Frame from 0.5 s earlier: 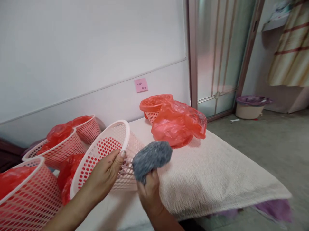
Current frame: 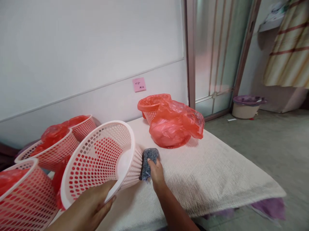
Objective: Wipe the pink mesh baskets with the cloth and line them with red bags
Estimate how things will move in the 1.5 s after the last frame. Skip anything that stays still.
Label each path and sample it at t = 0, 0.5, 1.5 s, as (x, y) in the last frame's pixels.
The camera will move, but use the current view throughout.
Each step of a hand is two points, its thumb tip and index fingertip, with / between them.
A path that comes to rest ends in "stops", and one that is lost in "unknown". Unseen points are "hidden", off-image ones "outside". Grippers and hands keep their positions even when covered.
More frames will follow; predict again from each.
pink mesh basket: (103, 162) (108, 163) (112, 161)
gray-blue cloth: (150, 162) (145, 172) (152, 162)
left hand: (117, 198)/(126, 184) (119, 171)/(121, 164) (134, 133)/(136, 139)
right hand: (149, 159)/(146, 156) (137, 174)/(134, 165) (146, 162)/(144, 160)

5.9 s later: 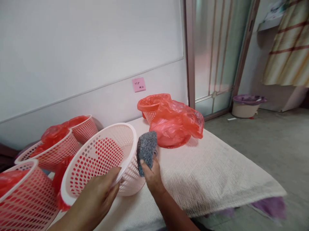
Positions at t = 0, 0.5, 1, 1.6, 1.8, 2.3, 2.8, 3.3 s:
pink mesh basket: (105, 162) (109, 155) (108, 154) (107, 153) (104, 153) (108, 151) stops
gray-blue cloth: (147, 151) (150, 160) (149, 158) (143, 163) (141, 158) (147, 158) (145, 153) (145, 166)
left hand: (120, 182)/(123, 181) (137, 162)/(134, 160) (147, 167)/(141, 157) (142, 155)/(135, 158) (137, 148)/(132, 153) (144, 145)/(139, 150) (145, 147)/(139, 157) (143, 147)/(136, 157)
right hand: (142, 162)/(142, 151) (142, 168)/(138, 166) (134, 180)/(128, 171) (128, 186)/(124, 177) (136, 186)/(131, 178) (145, 172)/(146, 158) (130, 171)/(140, 151) (150, 155)/(149, 150)

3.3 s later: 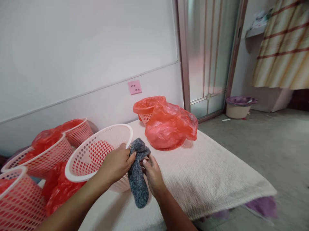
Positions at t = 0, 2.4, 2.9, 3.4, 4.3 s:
pink mesh basket: (101, 155) (85, 169) (96, 190) (95, 194) (96, 175)
gray-blue cloth: (138, 171) (126, 155) (142, 154) (127, 158) (132, 161)
left hand: (136, 151)/(129, 162) (109, 173)/(107, 176) (90, 185)/(93, 180) (87, 173)/(94, 170) (114, 134)/(117, 139)
right hand: (144, 158)/(143, 153) (119, 176)/(121, 157) (139, 167)/(140, 155) (125, 178)/(129, 160) (128, 180)/(130, 161)

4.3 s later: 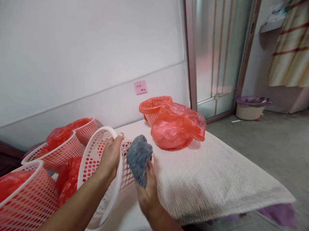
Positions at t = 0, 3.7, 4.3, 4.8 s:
pink mesh basket: (107, 170) (118, 170) (118, 171) (110, 173)
gray-blue cloth: (140, 158) hidden hidden (175, 214)
left hand: (124, 132)/(126, 137) (123, 180)/(118, 183) (126, 182)/(122, 185) (94, 197)/(93, 200)

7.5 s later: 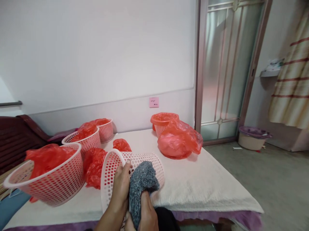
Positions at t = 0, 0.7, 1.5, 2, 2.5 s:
pink mesh basket: (130, 178) (135, 178) (151, 168) (140, 174) (133, 165)
gray-blue cloth: (142, 186) (168, 182) (140, 184) (159, 177) (141, 182)
left hand: (130, 161)/(132, 162) (132, 222)/(136, 209) (131, 172)/(132, 175) (128, 171)/(127, 176) (132, 163)/(132, 165)
right hand: (134, 216)/(137, 188) (162, 175)/(165, 164) (132, 212)/(133, 186) (151, 191)/(154, 178) (132, 212)/(137, 192)

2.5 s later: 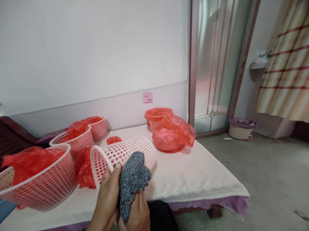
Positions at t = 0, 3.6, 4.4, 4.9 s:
pink mesh basket: (123, 164) (117, 180) (127, 175) (134, 165)
gray-blue cloth: (133, 180) (134, 182) (158, 177) (130, 180)
left hand: (121, 162)/(123, 164) (112, 167)/(123, 164) (118, 213)/(126, 202) (116, 176)/(118, 184)
right hand: (124, 211)/(129, 191) (125, 207)/(128, 181) (152, 170)/(154, 162) (124, 201)/(121, 184)

